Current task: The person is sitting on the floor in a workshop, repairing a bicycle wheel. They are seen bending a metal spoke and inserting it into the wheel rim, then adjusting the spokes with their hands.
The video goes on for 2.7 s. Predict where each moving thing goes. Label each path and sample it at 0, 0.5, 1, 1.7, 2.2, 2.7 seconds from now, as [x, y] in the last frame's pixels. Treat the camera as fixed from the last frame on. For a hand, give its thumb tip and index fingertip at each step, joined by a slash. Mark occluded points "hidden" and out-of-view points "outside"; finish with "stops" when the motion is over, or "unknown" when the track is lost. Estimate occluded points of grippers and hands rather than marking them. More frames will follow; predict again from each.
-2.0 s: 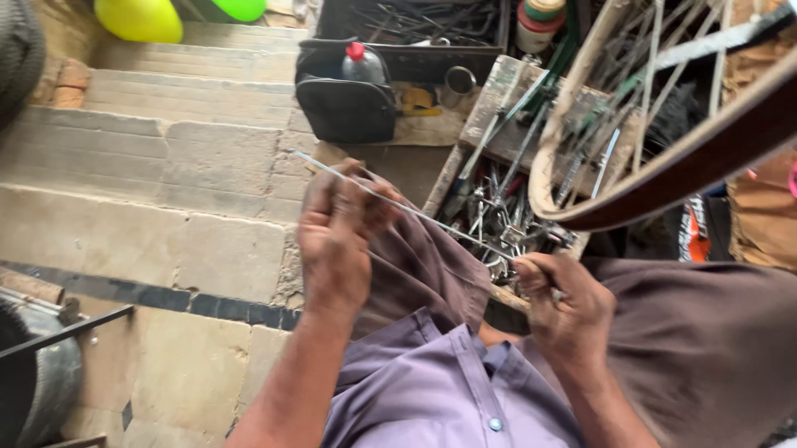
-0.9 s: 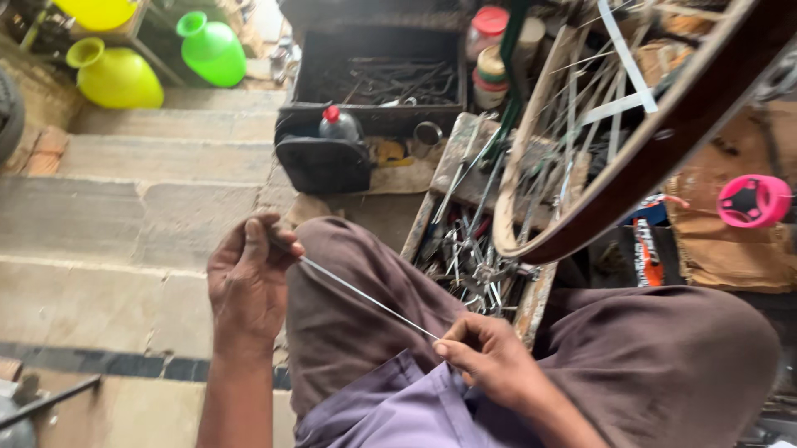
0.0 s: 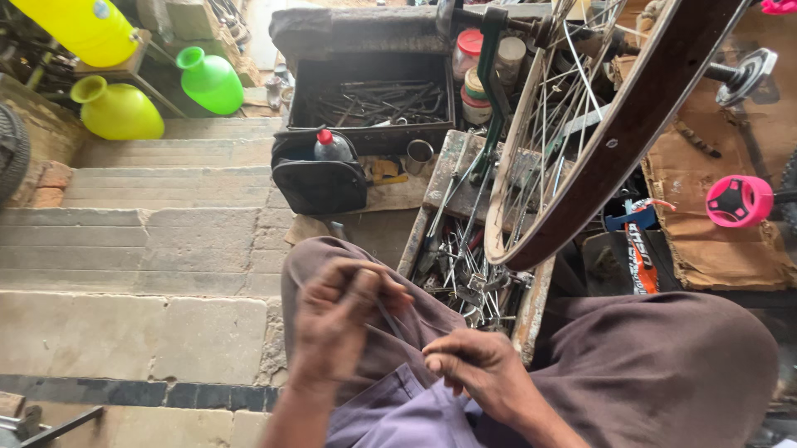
shiny metal spoke: [401, 333] [706, 294] [572, 185] [566, 199] stops
left hand: [368, 280]/[379, 274] [373, 261]/[398, 234] [376, 279]/[381, 270] [430, 320]/[435, 289] [454, 353]/[457, 348] [487, 318]/[506, 294]
right hand: [433, 361]/[427, 358] [603, 293]/[601, 285] [569, 207]/[576, 208] [597, 189]/[591, 190] [743, 188]/[747, 199] [731, 199]/[736, 201]

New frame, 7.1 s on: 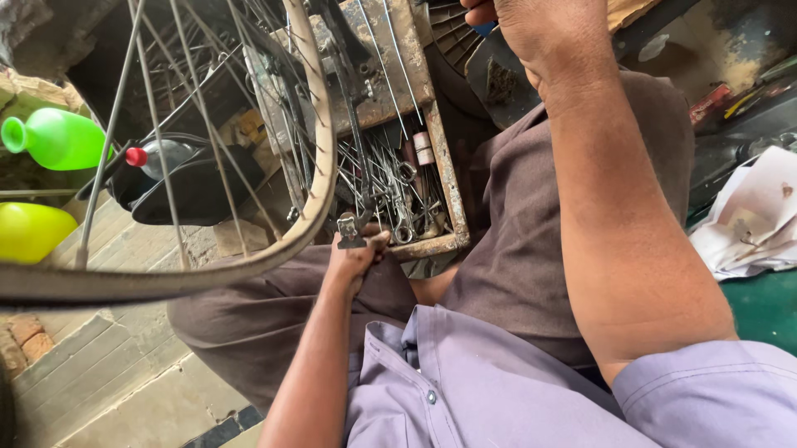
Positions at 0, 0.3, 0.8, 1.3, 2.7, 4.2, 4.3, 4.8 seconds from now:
thin metal spoke: hidden hidden hidden hidden [341, 281] [211, 356] [211, 358] [205, 362]
left hand: [382, 231]/[385, 231] [389, 228]/[392, 228] [391, 217]/[388, 219] [384, 218]/[377, 207] [412, 309]/[411, 304] [281, 330]/[308, 313] [278, 333]/[306, 314] [282, 340]/[305, 321]
right hand: outside outside outside outside outside [335, 325]/[323, 307] [337, 323]/[326, 306] [336, 308]/[325, 298]

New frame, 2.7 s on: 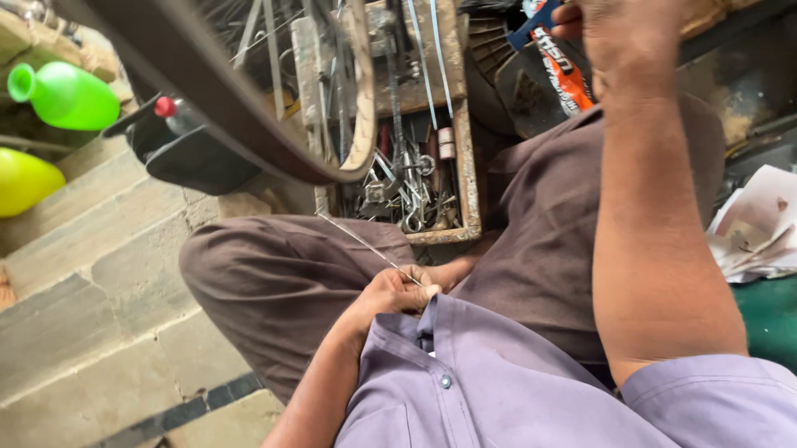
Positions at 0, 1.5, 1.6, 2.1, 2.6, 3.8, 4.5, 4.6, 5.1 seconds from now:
thin metal spoke: [370, 249] [245, 290] [244, 292] [241, 293] [240, 297] [252, 257] [246, 263] [248, 260] [273, 234]
left hand: [435, 286]/[433, 283] [322, 274]/[348, 264] [321, 275]/[347, 264] [328, 279]/[350, 267] [331, 274]/[353, 261] [297, 277]/[300, 252] [292, 287]/[295, 274] [300, 278]/[300, 277] [322, 276]/[349, 269]
right hand: outside [375, 277]/[367, 258] [377, 277]/[370, 258] [383, 258]/[368, 251] [365, 267]/[360, 221] [375, 305]/[365, 290] [377, 300]/[370, 290] [378, 305]/[369, 295] [367, 315]/[357, 308]

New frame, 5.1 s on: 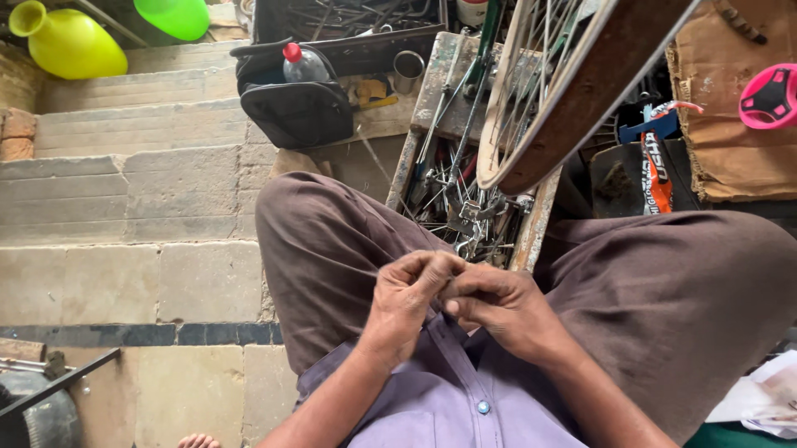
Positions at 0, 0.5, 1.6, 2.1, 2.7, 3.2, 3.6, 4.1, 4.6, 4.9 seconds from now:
thin metal spoke: [401, 199] [358, 242] [527, 141] [655, 73] outside outside outside outside outside outside
spoked bicycle wheel: [567, 68] [567, 68] [567, 68] [567, 68] outside outside outside outside outside outside
left hand: [431, 253]/[452, 258] [436, 260]/[452, 262] [456, 272]/[462, 264] [425, 243]/[434, 242] [457, 127]/[462, 131] [482, 128]/[486, 134] [451, 111]/[466, 144] [462, 111]/[485, 137] [467, 133]/[476, 153] [465, 134]/[470, 143]
right hand: [453, 306]/[445, 296] [489, 290]/[476, 256] [530, 124]/[536, 110] [557, 107]/[562, 93] outside outside outside outside outside outside

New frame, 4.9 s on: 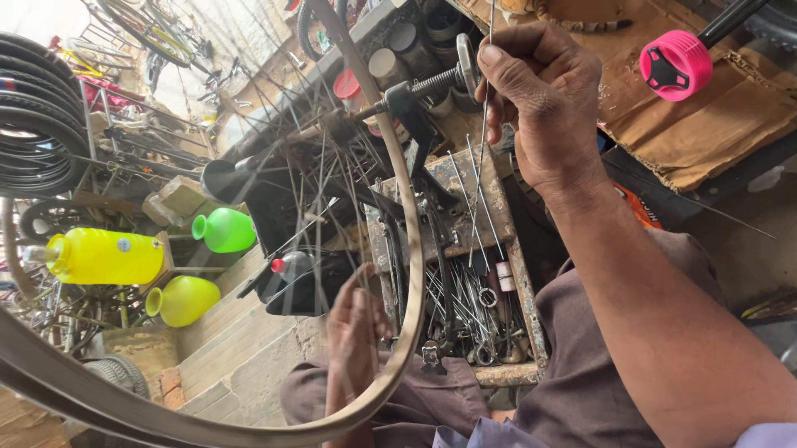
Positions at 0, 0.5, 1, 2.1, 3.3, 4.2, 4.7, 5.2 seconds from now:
thin metal spoke: [484, 112] [477, 114] [480, 112] [475, 130] [498, 54] [475, 66] [445, 117] [413, 120]
left hand: [347, 297]/[371, 284] [341, 302]/[371, 286] [346, 300]/[378, 287] [362, 307]/[373, 285] [298, 315]/[331, 284] [317, 318]/[356, 298] [332, 311]/[364, 297] [338, 309]/[368, 296]
right hand: [486, 52]/[487, 52] [481, 57]/[482, 57] [485, 60]/[486, 47] [487, 60]/outside [554, 26]/[554, 9] [543, 32]/[541, 22] [517, 101]/[511, 95] [471, 103]/[469, 105]

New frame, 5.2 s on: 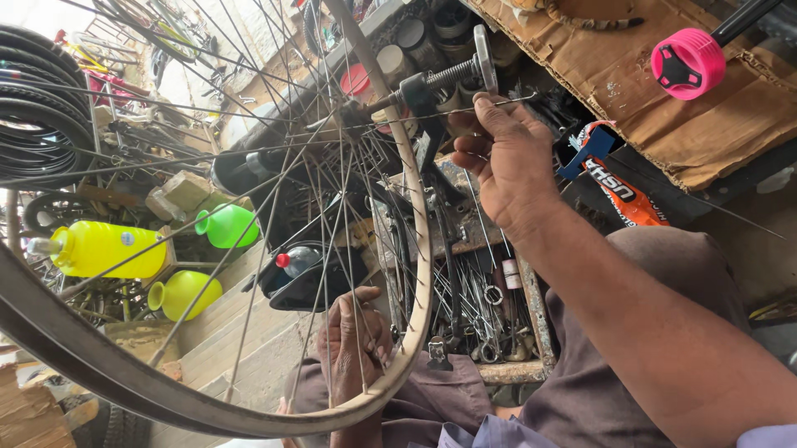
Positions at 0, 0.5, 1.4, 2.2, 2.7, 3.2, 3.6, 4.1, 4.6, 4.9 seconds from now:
thin metal spoke: [423, 117] [417, 115] [375, 127] [226, 170] [227, 177] [217, 167] [198, 166] [240, 261] [325, 268] [360, 253]
spoked bicycle wheel: [309, 134] [301, 143] [301, 143] [301, 143] [292, 149] [296, 143] [299, 146] [279, 158] [289, 151] [306, 136]
left hand: [345, 304]/[374, 292] [285, 266]/[311, 241] [237, 149]/[270, 144] [137, 194]/[163, 188] [211, 163]/[221, 158] [155, 185]/[165, 190] [128, 198]/[140, 207] [267, 289]/[255, 273] [372, 311]/[370, 287] [388, 334]/[382, 301]
right hand: [482, 102]/[479, 103] [479, 102]/[520, 77] [448, 117]/[458, 88] [379, 200]/[394, 208] [475, 169]/[480, 159] [449, 188]/[470, 185] [406, 195]/[423, 193] [364, 215]/[360, 222] [351, 255]/[348, 267] [352, 258]/[371, 261]

